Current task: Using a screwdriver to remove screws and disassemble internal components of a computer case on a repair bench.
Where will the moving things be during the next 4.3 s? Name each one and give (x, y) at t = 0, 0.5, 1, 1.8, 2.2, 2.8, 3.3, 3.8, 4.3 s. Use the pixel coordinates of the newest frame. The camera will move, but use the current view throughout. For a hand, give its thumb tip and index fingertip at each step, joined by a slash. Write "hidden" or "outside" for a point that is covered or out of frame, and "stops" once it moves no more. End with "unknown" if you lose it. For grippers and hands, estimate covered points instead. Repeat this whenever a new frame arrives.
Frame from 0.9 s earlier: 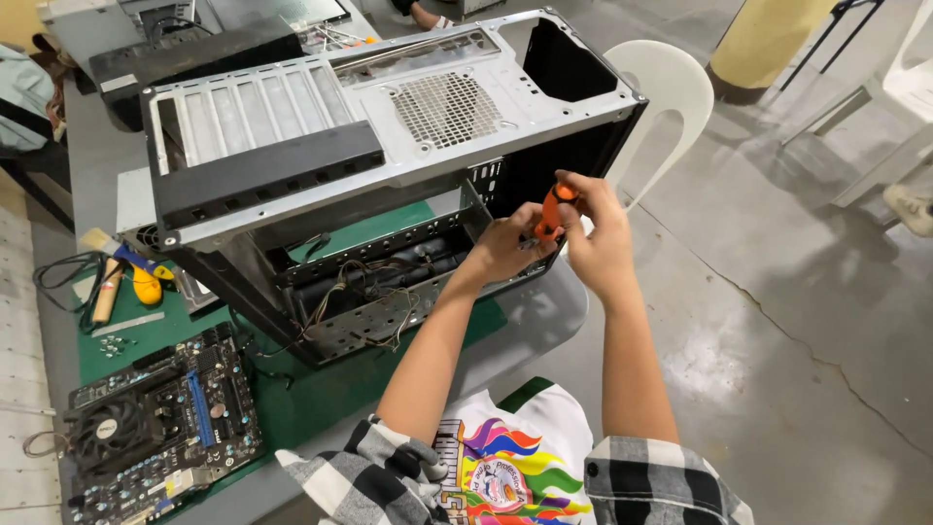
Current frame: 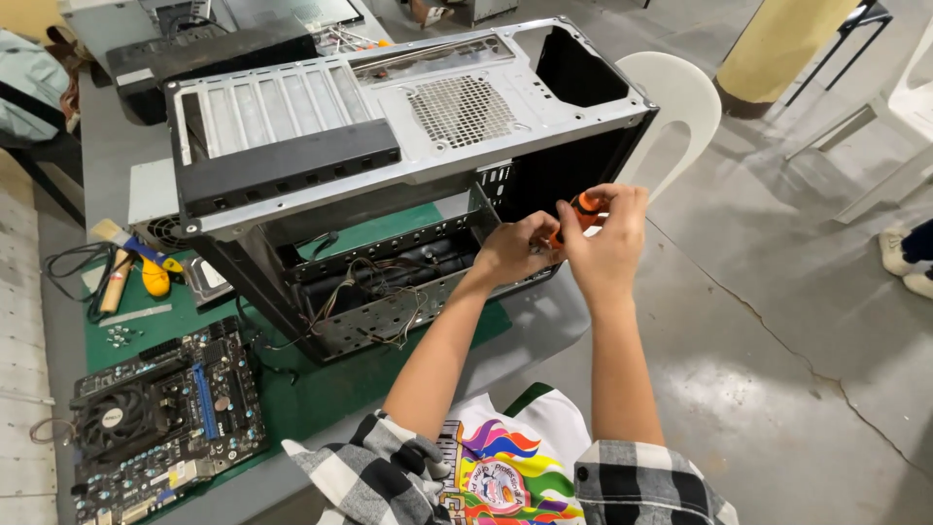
orange-handled screwdriver: (574, 220) (569, 220) (556, 220) (556, 215) (565, 213) (576, 222) (579, 220) (623, 229) (803, 375)
left hand: (566, 252)/(561, 231) (562, 247)/(565, 226) (565, 252)/(554, 232) (558, 244)/(563, 228) (561, 243)/(569, 225) (560, 255)/(566, 223) (566, 251)/(566, 228) (556, 236)/(564, 221) (556, 315)/(567, 295)
right hand: (561, 201)/(591, 195) (561, 204)/(583, 198) (544, 209)/(564, 185) (569, 216)/(574, 174) (566, 214)/(591, 168) (546, 223)/(591, 181) (559, 219)/(581, 204) (616, 224)/(643, 204) (880, 389)/(819, 386)

